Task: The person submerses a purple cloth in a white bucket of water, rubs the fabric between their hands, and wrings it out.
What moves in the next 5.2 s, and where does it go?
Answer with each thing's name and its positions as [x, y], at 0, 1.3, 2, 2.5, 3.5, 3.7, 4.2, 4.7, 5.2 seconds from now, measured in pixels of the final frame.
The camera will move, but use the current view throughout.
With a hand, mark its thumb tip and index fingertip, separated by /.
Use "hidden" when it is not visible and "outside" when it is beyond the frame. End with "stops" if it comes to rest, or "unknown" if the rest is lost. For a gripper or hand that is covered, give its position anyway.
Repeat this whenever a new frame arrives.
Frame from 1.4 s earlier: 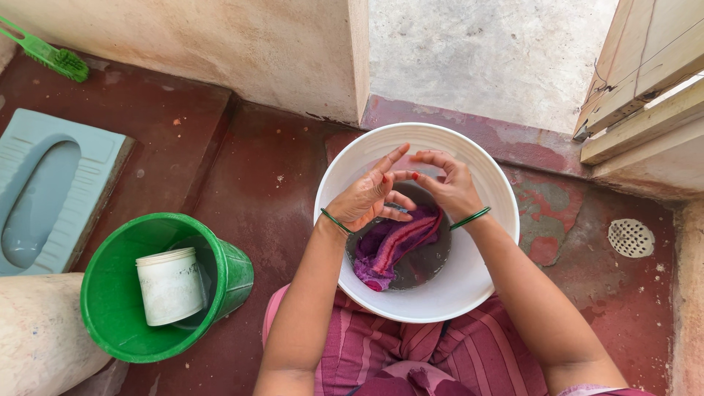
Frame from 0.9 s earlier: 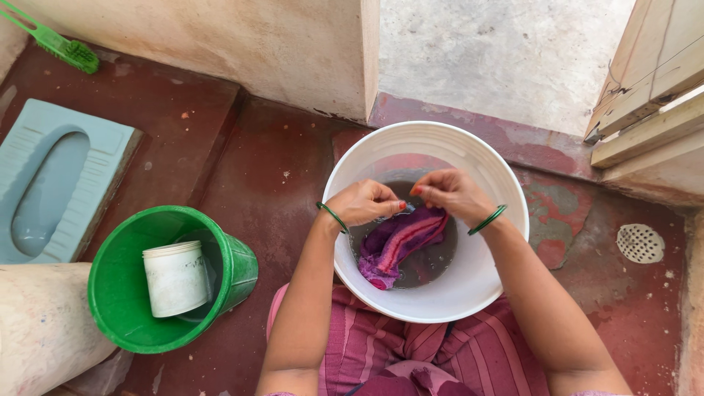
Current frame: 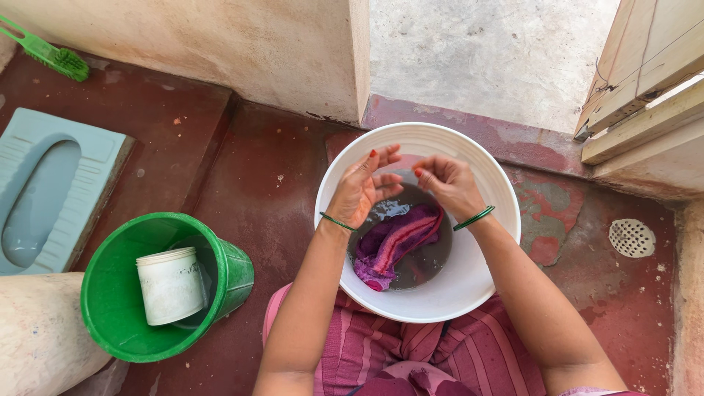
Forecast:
left hand: [372, 150]/[395, 146] [416, 193]/[413, 186] [404, 185]/[406, 181] [399, 173]/[405, 179] [386, 162]/[387, 181] [390, 160]/[383, 188] [398, 166]/[393, 198] [392, 157]/[399, 183] [412, 180]/[413, 178]
right hand: [418, 172]/[415, 171] [421, 165]/[426, 184] [410, 184]/[406, 163] [419, 170]/[413, 161] [413, 178]/[411, 165] [403, 187]/[402, 168] [399, 189]/[401, 183] [430, 164]/[426, 182] [418, 170]/[412, 189]

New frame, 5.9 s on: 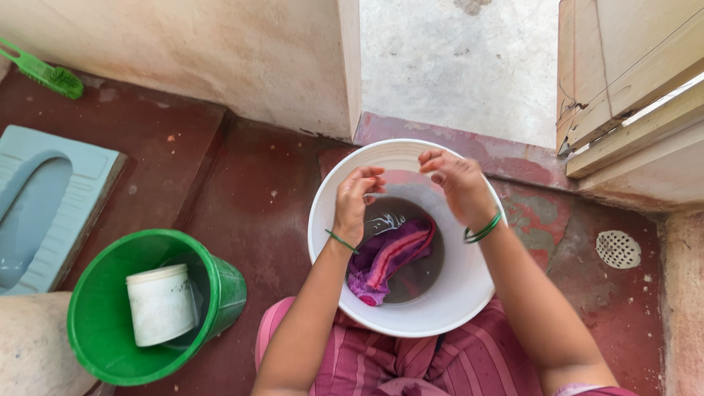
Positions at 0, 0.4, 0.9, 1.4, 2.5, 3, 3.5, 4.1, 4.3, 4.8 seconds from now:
purple cloth: [387, 256] [387, 256] [387, 256] [379, 257] [404, 210] [405, 219] [397, 220] [400, 262] [381, 262] [397, 269]
left hand: [372, 181]/[383, 175] [373, 175]/[384, 170] [379, 176]/[385, 172] [376, 175]/[381, 167] [384, 178]/[386, 173] [384, 179]/[384, 173] [384, 177]/[383, 172] [388, 187]/[387, 182] stops
right hand: [439, 166]/[428, 173] [549, 44]/[522, 51] [484, 93]/[489, 95] [345, 188]/[339, 185] [394, 185]/[394, 182] [392, 187]/[393, 184] [376, 185]/[373, 179] [400, 202]/[395, 197] [389, 190]/[383, 186] [399, 217]/[402, 218]

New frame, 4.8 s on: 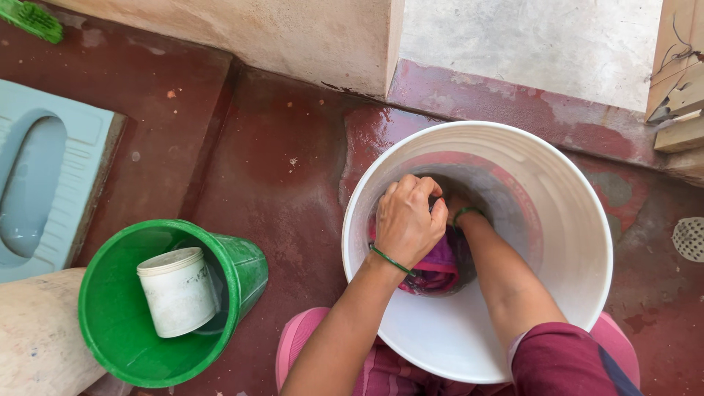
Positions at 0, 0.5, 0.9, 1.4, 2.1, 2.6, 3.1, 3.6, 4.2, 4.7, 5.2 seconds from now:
purple cloth: [433, 261] [424, 275] [414, 272] [420, 267] [431, 282] [442, 243] [441, 264] [436, 269] [447, 249] [451, 255] [445, 247]
left hand: [440, 201]/[435, 194] [438, 200]/[433, 192] [443, 206]/[438, 199] [427, 210]/[420, 205] [432, 210]/[423, 204] [439, 216]/[429, 211] [432, 212]/[419, 207] [435, 213]/[422, 207] [426, 212]/[415, 206] [460, 257]/[458, 209] [439, 256]/[427, 224]
right hand: [438, 206]/[442, 206] [399, 216]/[400, 211] [392, 242]/[392, 234] [417, 215]/[419, 210] [388, 260]/[388, 251] [404, 248]/[405, 238] [401, 239]/[400, 228] [406, 239]/[404, 227] [475, 234]/[467, 229] [460, 193]/[457, 167] [463, 187]/[461, 152]

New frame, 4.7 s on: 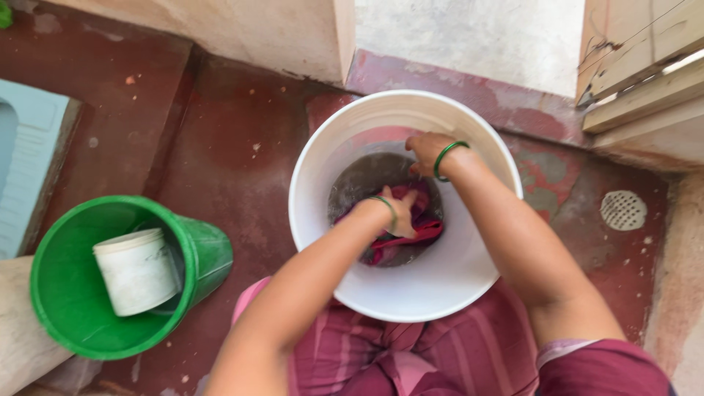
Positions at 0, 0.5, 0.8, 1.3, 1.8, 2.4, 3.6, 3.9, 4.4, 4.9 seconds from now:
purple cloth: [403, 229] [401, 228] [390, 220] [388, 217] [397, 229] [396, 231] [379, 241] [357, 228] [379, 231] [377, 226]
left hand: [412, 231]/[412, 189] [397, 235]/[387, 206] [400, 191]/[389, 172] [398, 254]/[399, 251] [392, 236]/[395, 224] [410, 220]/[403, 204] [386, 198]/[382, 188] [408, 202]/[401, 177] [399, 199]/[390, 181] [399, 272]/[396, 271]
right hand: [411, 172]/[409, 148] [409, 162]/[408, 131] [406, 159]/[407, 132] [408, 159]/[405, 130] [437, 157]/[405, 143] [430, 154]/[410, 136] [413, 159]/[414, 137] stops

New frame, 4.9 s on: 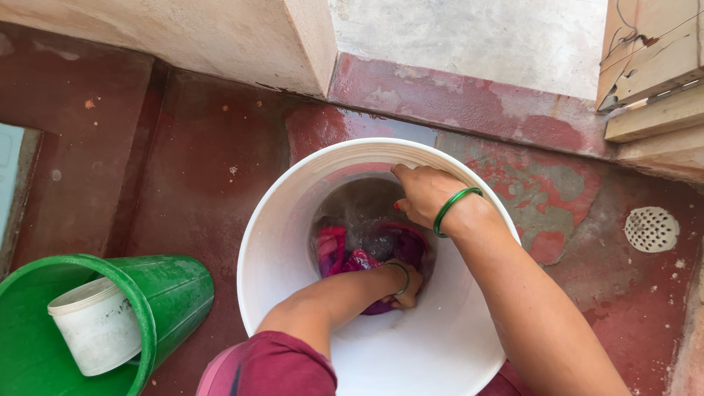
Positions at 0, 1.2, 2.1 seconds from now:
purple cloth: [365, 255] [380, 258] [374, 262]
left hand: [390, 310]/[387, 306] [404, 309]/[412, 303] [373, 227]/[375, 212]

